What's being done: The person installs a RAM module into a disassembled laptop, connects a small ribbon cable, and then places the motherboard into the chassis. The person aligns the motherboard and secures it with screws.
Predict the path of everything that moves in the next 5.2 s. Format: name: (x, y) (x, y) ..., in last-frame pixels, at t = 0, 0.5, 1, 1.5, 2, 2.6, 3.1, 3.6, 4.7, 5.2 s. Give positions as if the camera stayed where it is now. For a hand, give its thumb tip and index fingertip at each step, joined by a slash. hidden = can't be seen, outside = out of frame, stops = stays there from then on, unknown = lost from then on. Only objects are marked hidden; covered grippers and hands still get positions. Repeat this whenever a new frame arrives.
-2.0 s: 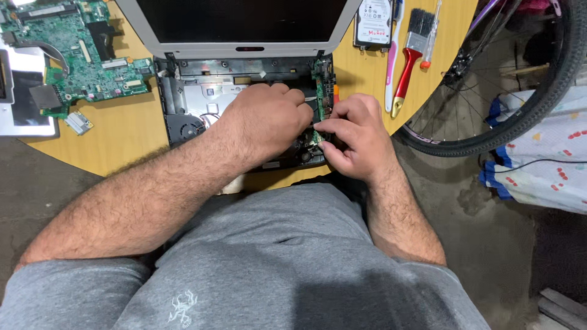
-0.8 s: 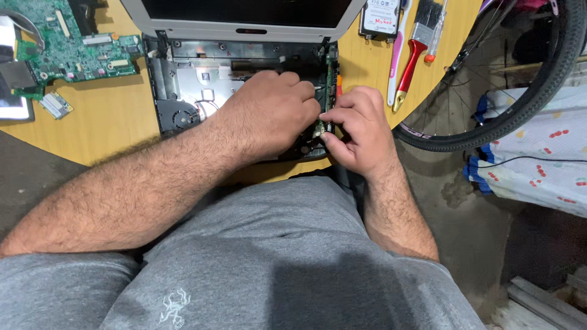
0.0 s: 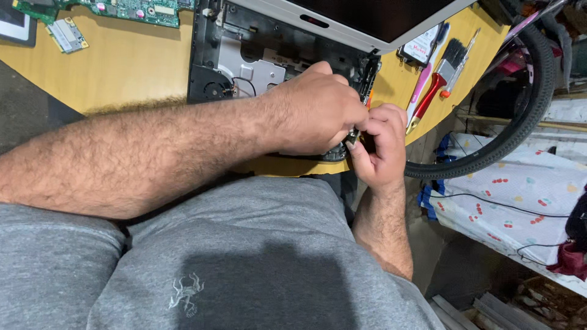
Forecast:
narrow green circuit board with black cable: (363, 103) (364, 103) (363, 108) (365, 109) (365, 110) (366, 110) (366, 110) (367, 108) (386, 118) (384, 121)
left hand: (348, 125)/(336, 133) (343, 123)/(341, 130) (352, 123)/(343, 126) (349, 121)/(342, 127) (350, 127)/(343, 128) (351, 132)/(347, 131) (353, 129)/(350, 131) (354, 133)/(352, 132) (354, 138)/(358, 144) (349, 139)/(345, 145)
right hand: (352, 139)/(359, 125) (351, 138)/(356, 124) (354, 142)/(358, 129) (358, 142)/(359, 128) (356, 143)/(356, 128) (359, 147)/(360, 130) (358, 147)/(361, 131) (358, 145)/(362, 131) (361, 155)/(370, 144) (354, 160)/(367, 144)

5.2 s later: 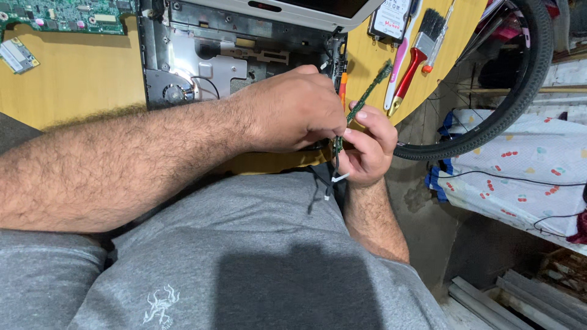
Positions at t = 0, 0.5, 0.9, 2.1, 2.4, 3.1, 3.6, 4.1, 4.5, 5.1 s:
narrow green circuit board with black cable: (360, 105) (348, 99) (350, 100) (347, 93) (352, 97) (361, 99) (357, 100) stops
left hand: (326, 128)/(322, 134) (336, 130)/(336, 131) (342, 134)/(338, 133) (342, 129)/(339, 127) (342, 132)/(341, 134) (340, 143)/(338, 139) (337, 139)/(339, 133) (337, 143)/(335, 140) (336, 143)/(331, 140) (346, 156)/(346, 145)
right hand: (334, 149)/(345, 131) (338, 144)/(345, 127) (335, 149)/(348, 132) (331, 148)/(339, 132) (335, 149)/(339, 135) (334, 152)/(350, 132) (329, 152)/(343, 129) (331, 152)/(344, 132) (324, 149)/(336, 131) (339, 164)/(352, 144)

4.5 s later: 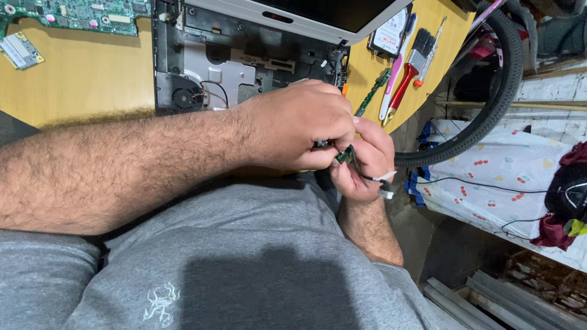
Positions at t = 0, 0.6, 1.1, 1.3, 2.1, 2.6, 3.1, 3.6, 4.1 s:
narrow green circuit board with black cable: (360, 112) (362, 112) (361, 111) (369, 124) (343, 114) (335, 108) (336, 105) (336, 103) (339, 97)
left hand: (342, 150)/(339, 147) (355, 163)/(355, 153) (356, 165)/(349, 157) (350, 164)/(345, 148) (291, 84)/(293, 85) (296, 83)/(300, 84) (308, 80)/(316, 74) (310, 84)/(340, 57) (312, 81)/(338, 60)
right hand: (329, 155)/(341, 139) (345, 170)/(357, 152) (351, 173)/(357, 152) (356, 174)/(365, 153) (335, 160)/(337, 144) (331, 150)/(331, 137) (331, 146)/(334, 134) (331, 148)/(334, 134) (331, 141)/(334, 124)

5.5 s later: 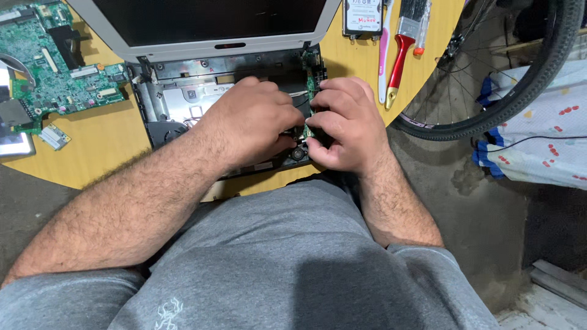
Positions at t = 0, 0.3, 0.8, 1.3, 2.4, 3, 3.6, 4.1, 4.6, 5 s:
narrow green circuit board with black cable: (311, 97) (307, 98) (305, 96) (305, 98) (300, 102) (300, 100) (302, 99) (304, 98) stops
right hand: (303, 133)/(309, 122) (295, 117)/(303, 78) (299, 91)/(308, 67) (297, 81)/(306, 54) (298, 76)/(299, 60) (298, 75)/(297, 59) (310, 75)/(299, 59) (308, 73)/(302, 53) (309, 69)/(303, 54) (311, 75)/(307, 61)

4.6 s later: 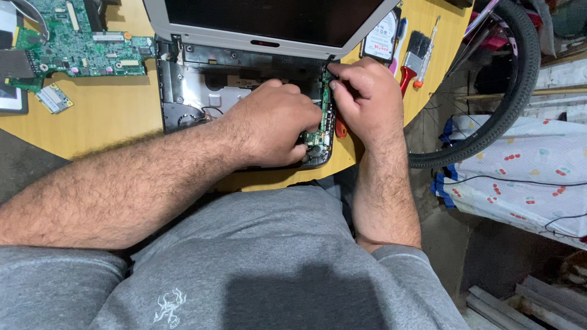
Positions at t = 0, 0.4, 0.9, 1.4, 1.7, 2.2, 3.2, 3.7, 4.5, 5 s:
left hand: (302, 148)/(302, 134) (302, 147)/(303, 131) (304, 145)/(309, 129) (302, 145)/(309, 130) (298, 140)/(307, 127) (303, 136)/(299, 137) (302, 141)/(296, 125) (293, 169)/(293, 151) (296, 163)/(302, 151) (296, 160)/(310, 152)
right hand: (335, 82)/(331, 68) (335, 88)/(335, 75) (322, 100)/(341, 100) (322, 101)/(341, 84) (334, 99)/(343, 84) (339, 140)/(340, 132) (323, 140)/(325, 133) (322, 142)/(325, 134) (321, 142)/(322, 129) (320, 142)/(321, 129)

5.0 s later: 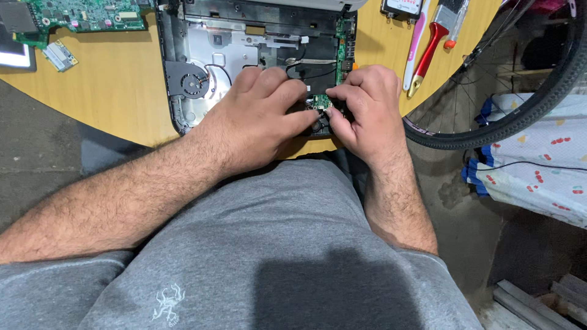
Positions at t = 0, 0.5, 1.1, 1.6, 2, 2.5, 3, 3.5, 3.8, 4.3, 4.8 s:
left hand: (300, 123)/(314, 113) (291, 121)/(292, 115) (304, 103)/(296, 103) (303, 104)/(300, 99) (301, 99)/(296, 96) (304, 105)/(308, 95) (301, 104)/(306, 102) (301, 104)/(301, 106) (307, 106)/(293, 94) (293, 93)/(290, 99) (296, 91)/(291, 98)
right hand: (328, 106)/(329, 90) (327, 105)/(329, 90) (328, 105)/(329, 89) (327, 105)/(329, 90) (327, 106)/(326, 86) (334, 102)/(317, 104) (335, 112)/(329, 113) (325, 109)/(338, 112) (323, 109)/(317, 91) (320, 103)/(328, 99) (320, 104)/(323, 89)

